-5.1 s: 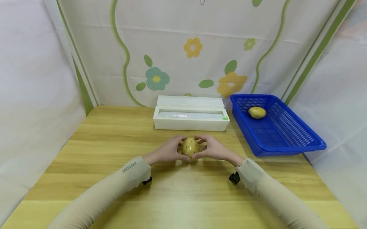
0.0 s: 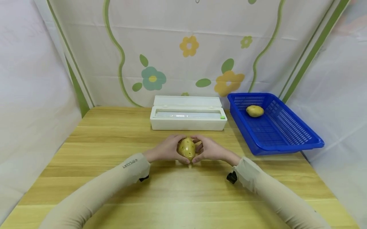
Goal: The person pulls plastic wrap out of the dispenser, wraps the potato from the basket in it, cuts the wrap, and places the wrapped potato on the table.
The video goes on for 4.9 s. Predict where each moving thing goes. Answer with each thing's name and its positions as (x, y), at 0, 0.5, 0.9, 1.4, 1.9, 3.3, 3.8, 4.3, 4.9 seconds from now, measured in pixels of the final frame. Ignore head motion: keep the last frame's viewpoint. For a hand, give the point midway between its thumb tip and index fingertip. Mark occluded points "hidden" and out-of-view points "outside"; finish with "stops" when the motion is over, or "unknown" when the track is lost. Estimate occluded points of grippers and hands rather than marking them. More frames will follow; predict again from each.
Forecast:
plastic-wrapped yellow potato: (187, 149) (156, 141) (129, 132) (124, 132) (124, 131) (122, 128) stops
left hand: (189, 150) (157, 142) (129, 131) (122, 131) (125, 129) (161, 114) (160, 113) (160, 113) (158, 106)
right hand: (191, 149) (198, 148) (201, 150) (204, 149) (211, 137) (217, 116) (217, 115) (217, 116) (217, 106)

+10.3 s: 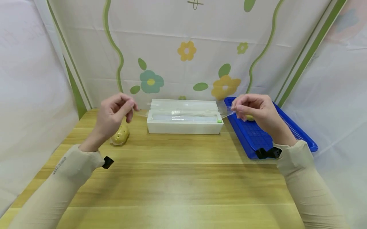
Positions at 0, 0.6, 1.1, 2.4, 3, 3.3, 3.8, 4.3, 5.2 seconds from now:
clear plastic wrap sheet: hidden (185, 141) (184, 147) (184, 150) stops

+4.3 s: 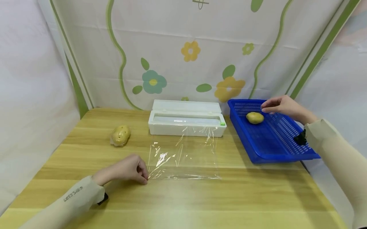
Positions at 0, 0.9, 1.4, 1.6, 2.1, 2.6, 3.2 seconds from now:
yellow potato: (255, 118) (254, 118) (252, 119) (249, 120) (246, 120) (246, 121) (249, 116)
right hand: (265, 108) (258, 117) (256, 119) (254, 119) (247, 122) (247, 122) (251, 117)

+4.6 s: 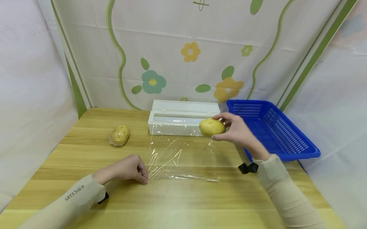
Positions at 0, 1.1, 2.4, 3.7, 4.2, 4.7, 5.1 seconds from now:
yellow potato: hidden (183, 160) (184, 158) (184, 158) (185, 154) (185, 151) (183, 147)
clear plastic wrap sheet: hidden (182, 151) (182, 151) (182, 145) (184, 143) (185, 141) (186, 138)

